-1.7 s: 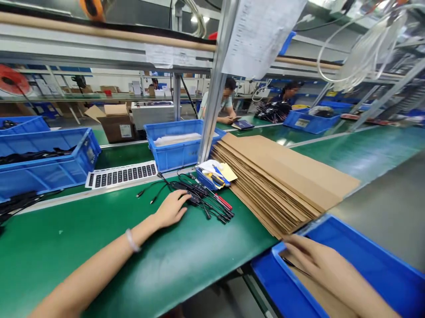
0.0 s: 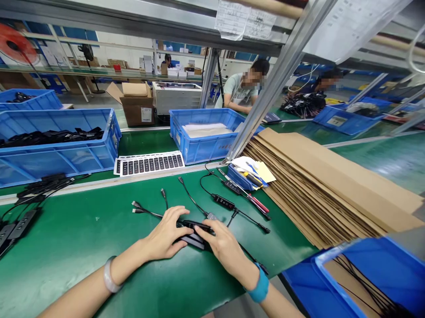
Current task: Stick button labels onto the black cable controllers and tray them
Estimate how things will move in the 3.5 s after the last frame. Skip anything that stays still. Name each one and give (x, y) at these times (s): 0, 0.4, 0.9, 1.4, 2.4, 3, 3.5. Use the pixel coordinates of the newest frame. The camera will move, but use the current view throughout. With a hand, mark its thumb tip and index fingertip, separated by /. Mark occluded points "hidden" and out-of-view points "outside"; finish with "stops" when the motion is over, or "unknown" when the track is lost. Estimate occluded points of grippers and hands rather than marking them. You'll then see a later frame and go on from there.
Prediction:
bundle of black cable controllers: (193, 234) (203, 234) (203, 232) (202, 231) (198, 223) (195, 233) (196, 238)
black cable controller: (223, 202) (223, 202) (205, 209) (207, 220) hidden hidden hidden
black cable controller: (232, 187) (232, 187) (232, 187) (217, 194) hidden hidden hidden
left hand: (187, 242)/(193, 233) (190, 243)/(205, 224) (192, 242)/(206, 220) (193, 242)/(205, 221) (192, 230)/(203, 205) (203, 211)/(214, 213) (204, 219)/(215, 218)
right hand: (206, 234)/(194, 230) (216, 228)/(206, 221) (216, 213)/(207, 208) (225, 202)/(217, 197) (196, 233)/(194, 207) (201, 210)/(186, 216) (203, 217)/(188, 221)

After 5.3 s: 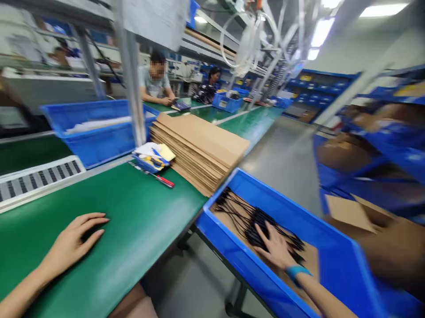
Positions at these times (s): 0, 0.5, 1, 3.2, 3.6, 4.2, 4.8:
left hand: (106, 231)/(110, 221) outside unknown

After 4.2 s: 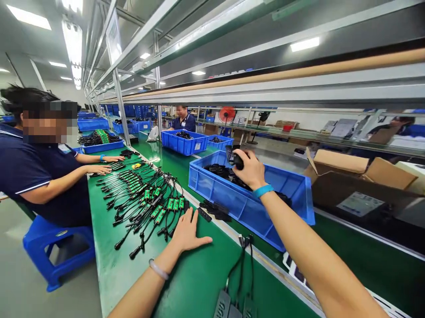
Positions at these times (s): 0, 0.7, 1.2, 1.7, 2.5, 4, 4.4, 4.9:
handful of black plastic covers: (236, 160) (215, 209) (213, 215) stops
handful of black plastic covers: hidden hidden hidden (248, 175) (219, 206) (227, 217) stops
cabled circuit board in shell: hidden hidden hidden hidden (189, 205) (185, 207) (203, 238) (205, 244)
black controller cover: hidden hidden hidden hidden hidden (205, 253) (210, 241) (206, 243)
left hand: (213, 241)/(198, 210) (214, 245)/(198, 208) (215, 243)/(200, 210) (214, 240)/(201, 209) (188, 212)/(188, 201) (187, 219)/(186, 217) (210, 254)/(207, 240) (210, 251)/(211, 251)
right hand: (236, 167)/(233, 153) (215, 202)/(214, 187) unknown

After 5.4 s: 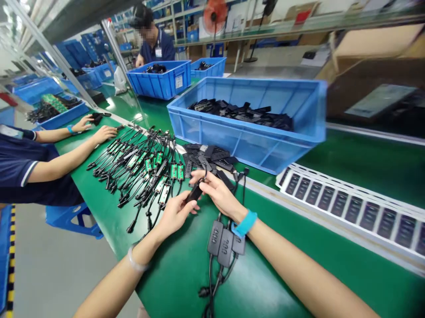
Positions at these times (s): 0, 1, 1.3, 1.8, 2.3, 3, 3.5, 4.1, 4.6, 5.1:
group of unlabeled black controllers: (226, 244) (246, 271) (233, 268) (239, 284) (244, 289) stops
cabled circuit board in shell: (195, 193) (234, 254) (212, 251) (221, 250) (221, 256) stops
black controller cover: (195, 191) (234, 253) (212, 250) (221, 248) (221, 254) stops
cabled circuit board in shell: hidden hidden hidden (177, 177) (177, 177) (173, 169) (171, 186) (207, 230) (210, 230) (220, 264)
black controller cover: hidden hidden hidden hidden (222, 180) (235, 192) (228, 206) (209, 225) (211, 226) (220, 262)
left hand: (198, 203)/(199, 201) (249, 303)/(262, 274) (239, 309)/(257, 289) outside/(243, 261) (186, 207)/(186, 198) (184, 178)/(178, 175) (174, 190)/(177, 190) (227, 258)/(223, 224) (212, 238)/(218, 233) (219, 277)/(213, 259)
right hand: (198, 184)/(192, 178) (247, 230)/(236, 210) (241, 244)/(227, 223) (255, 261)/(249, 245) (223, 182)/(226, 179) (243, 185)/(246, 176) (239, 193)/(241, 188) (214, 212)/(219, 208) (215, 216)/(210, 214) (282, 195)/(287, 190)

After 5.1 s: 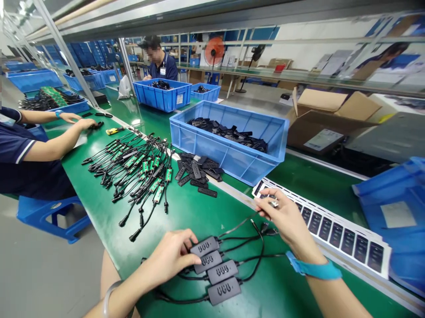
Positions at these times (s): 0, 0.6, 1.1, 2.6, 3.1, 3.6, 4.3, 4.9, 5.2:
cabled circuit board in shell: (205, 248) (206, 257) stops
black controller cover: (205, 246) (206, 256) stops
cabled circuit board in shell: (169, 175) (167, 175) (172, 186) (201, 237) (201, 241) stops
black controller cover: (207, 192) (204, 196) (216, 199) (201, 236) (200, 240) stops
cabled circuit board in shell: hidden hidden hidden (158, 195) (154, 191) (162, 194) (183, 210) (192, 213) (197, 229)
black controller cover: hidden hidden hidden hidden (196, 172) (195, 178) (185, 208) (193, 209) (197, 228)
left hand: (202, 262)/(198, 248) (177, 182)/(175, 177) (180, 192)/(180, 189) (196, 244)/(197, 236) (160, 201)/(157, 194) (167, 196)/(166, 197) (195, 231)/(194, 213) (191, 223)/(195, 220) (193, 240)/(194, 227)
right hand: (254, 197)/(259, 194) (210, 198)/(206, 198) (216, 192)/(211, 184) (242, 196)/(245, 197) (195, 175)/(197, 170) (195, 182)/(197, 190) (189, 202)/(184, 193) (203, 195)/(195, 195) (237, 174)/(241, 171)

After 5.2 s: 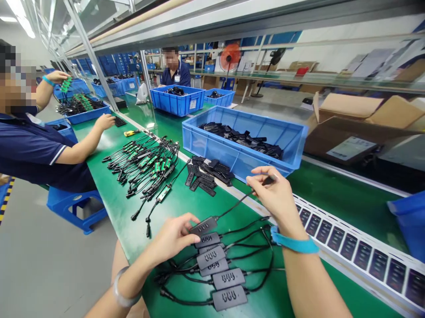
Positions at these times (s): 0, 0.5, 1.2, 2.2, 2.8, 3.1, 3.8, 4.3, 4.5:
cabled circuit board in shell: (204, 228) (210, 240) stops
black controller cover: (204, 227) (210, 239) stops
cabled circuit board in shell: (163, 193) (163, 192) (172, 189) (195, 208) (217, 253) (215, 256) (209, 258) stops
black controller cover: hidden (216, 183) (205, 184) (196, 206) (217, 251) (215, 255) (209, 257) stops
cabled circuit board in shell: hidden hidden hidden hidden hidden hidden (159, 170) (186, 190) (194, 200)
black controller cover: hidden hidden hidden hidden (210, 187) (210, 187) (207, 193) (203, 194) (195, 201)
left hand: (199, 239)/(201, 227) (170, 202)/(166, 195) (180, 198)/(176, 191) (198, 216)/(203, 210) (215, 264)/(210, 245) (218, 295)/(217, 272) (167, 173)/(168, 173) (193, 208)/(190, 190) (203, 219)/(204, 199)
right hand: (246, 178)/(251, 175) (218, 188)/(218, 189) (215, 178)/(208, 176) (203, 192)/(196, 191) (258, 169)/(264, 170) (255, 199)/(257, 190) (213, 194)/(209, 195) (207, 186)/(207, 181) (200, 194)/(199, 187)

